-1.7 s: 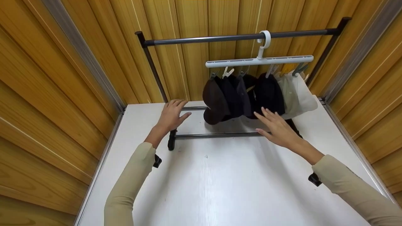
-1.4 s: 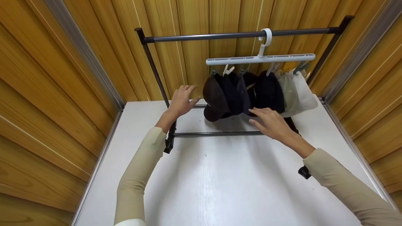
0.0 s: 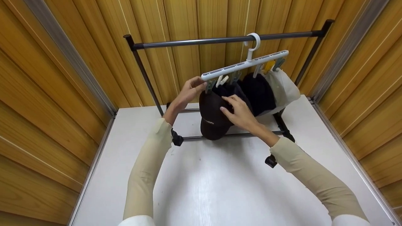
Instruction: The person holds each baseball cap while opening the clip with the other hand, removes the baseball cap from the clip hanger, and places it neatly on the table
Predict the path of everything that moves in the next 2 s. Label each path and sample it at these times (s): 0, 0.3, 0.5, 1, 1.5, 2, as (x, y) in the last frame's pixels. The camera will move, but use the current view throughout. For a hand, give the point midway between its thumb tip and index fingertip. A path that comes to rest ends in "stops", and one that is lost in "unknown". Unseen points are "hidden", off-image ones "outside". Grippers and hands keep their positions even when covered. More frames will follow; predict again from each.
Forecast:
brown Colorado baseball cap: (214, 115) (213, 115) (211, 117) (212, 117) (213, 120) (219, 135)
right hand: (224, 104) (220, 102) (218, 100) (216, 104) (216, 108) (217, 116)

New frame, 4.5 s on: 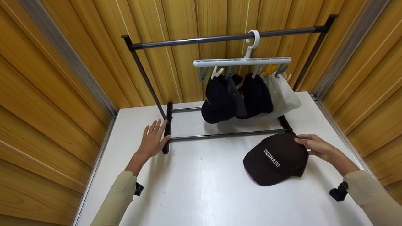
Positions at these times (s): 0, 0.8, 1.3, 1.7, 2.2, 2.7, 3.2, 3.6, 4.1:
brown Colorado baseball cap: (276, 159) (292, 153) (299, 158) stops
left hand: (171, 130) (171, 137) (177, 140) (179, 139) (189, 133) (207, 114) (219, 88) (218, 73) (218, 70)
right hand: (299, 140) (307, 133) (308, 122) (300, 119) (286, 118) (274, 113) (256, 106) (245, 102) (236, 96)

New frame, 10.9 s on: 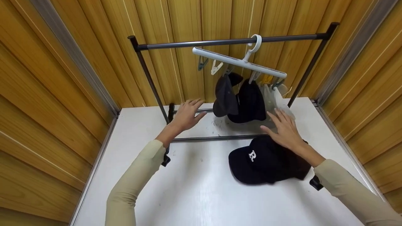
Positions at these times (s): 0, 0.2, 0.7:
left hand: (209, 108) (218, 98) (226, 76)
right hand: (268, 122) (262, 118) (244, 106)

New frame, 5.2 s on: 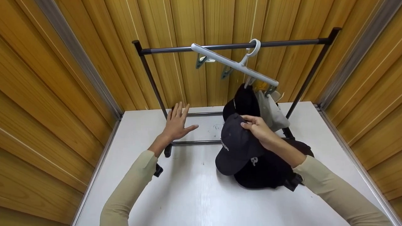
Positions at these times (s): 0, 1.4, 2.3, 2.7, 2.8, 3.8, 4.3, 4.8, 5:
gray Subaru baseball cap: (237, 144) (232, 157) (236, 163) stops
left hand: (196, 117) (169, 135) unknown
right hand: (242, 123) (243, 144) (258, 151) (260, 154) (261, 154) (268, 151) (268, 135) (265, 122) (266, 118)

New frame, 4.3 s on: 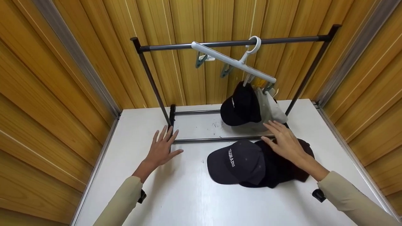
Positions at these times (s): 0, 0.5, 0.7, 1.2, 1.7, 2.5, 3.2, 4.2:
black baseball cap: (241, 105) (241, 105) (241, 105) (241, 105) (241, 105) (240, 112) (242, 116) (240, 117)
left hand: (184, 142) (206, 122) (216, 115) (239, 94) (251, 78) (256, 78) (254, 76) (252, 78)
right hand: (267, 133) (264, 120) (266, 116) (265, 112) (262, 107) (256, 99) (252, 102) (249, 102)

